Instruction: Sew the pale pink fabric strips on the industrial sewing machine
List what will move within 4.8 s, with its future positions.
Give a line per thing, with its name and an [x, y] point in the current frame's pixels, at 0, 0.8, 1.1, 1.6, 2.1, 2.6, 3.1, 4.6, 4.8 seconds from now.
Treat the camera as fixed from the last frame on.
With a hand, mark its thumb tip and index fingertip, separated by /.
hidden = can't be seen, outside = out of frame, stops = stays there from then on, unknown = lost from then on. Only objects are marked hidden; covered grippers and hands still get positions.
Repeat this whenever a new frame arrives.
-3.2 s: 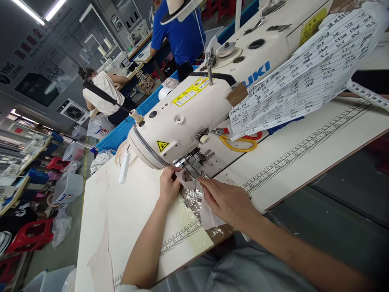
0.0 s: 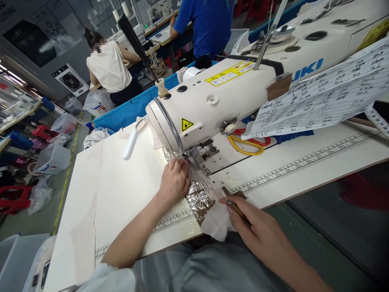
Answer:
pale pink fabric piece: [213, 209] [209, 206] [207, 204] [204, 201] [201, 201] [194, 201] [194, 190] stops
metal tweezers: [235, 209] [222, 197] [218, 194] [212, 191] [208, 187] [194, 193] [202, 174] [196, 168] [196, 166]
left hand: [185, 174]/[189, 163] [183, 173]/[190, 165] [184, 175]/[191, 166] [183, 175]/[188, 163] [185, 174]/[187, 162] [186, 165]/[186, 163] [179, 160]/[183, 163] [180, 163]/[182, 160] [178, 163]/[181, 160]
right hand: [232, 208]/[222, 206] [224, 198]/[213, 194] [222, 196]/[210, 191] [217, 193]/[205, 185] [212, 190]/[202, 186] [197, 205]/[189, 196] [210, 181]/[204, 174] [204, 176]/[199, 170] [205, 176]/[199, 170]

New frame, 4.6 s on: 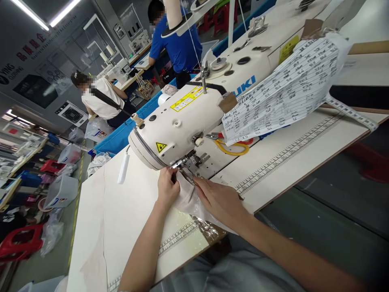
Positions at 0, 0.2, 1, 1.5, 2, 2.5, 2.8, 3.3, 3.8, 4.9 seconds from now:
pale pink fabric piece: [192, 200] [191, 199] [196, 209] [208, 219] [209, 216] [209, 213] [207, 211] [202, 206] [195, 203] [195, 190]
metal tweezers: [190, 178] [190, 177] [205, 198] [228, 219] [221, 210] [215, 203] [209, 200] [202, 197] [198, 195] [226, 197]
left hand: [175, 176]/[177, 172] [174, 176]/[176, 173] [175, 182]/[184, 176] [186, 188]/[188, 177] [185, 189]/[187, 175] [188, 193]/[187, 176] [190, 194]/[189, 177] [189, 193]/[189, 178] [180, 187]/[183, 174] [190, 194]/[189, 180]
right hand: [198, 186]/[194, 180] [199, 185]/[194, 180] [214, 202]/[207, 199] [235, 223]/[223, 215] [229, 214]/[219, 207] [224, 208]/[214, 202] [222, 207]/[211, 202] [215, 202]/[207, 199] [209, 202]/[202, 200] [222, 201]/[218, 197]

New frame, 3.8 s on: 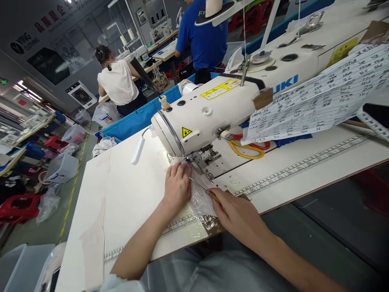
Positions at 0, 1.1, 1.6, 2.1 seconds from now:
pale pink fabric piece: [201, 196] [203, 184] [203, 184] [199, 180]
metal tweezers: [205, 190] [235, 195] stops
left hand: [187, 179]/[192, 168] [197, 187]/[198, 174] stops
right hand: [216, 197]/[209, 195] [232, 198]/[226, 195] stops

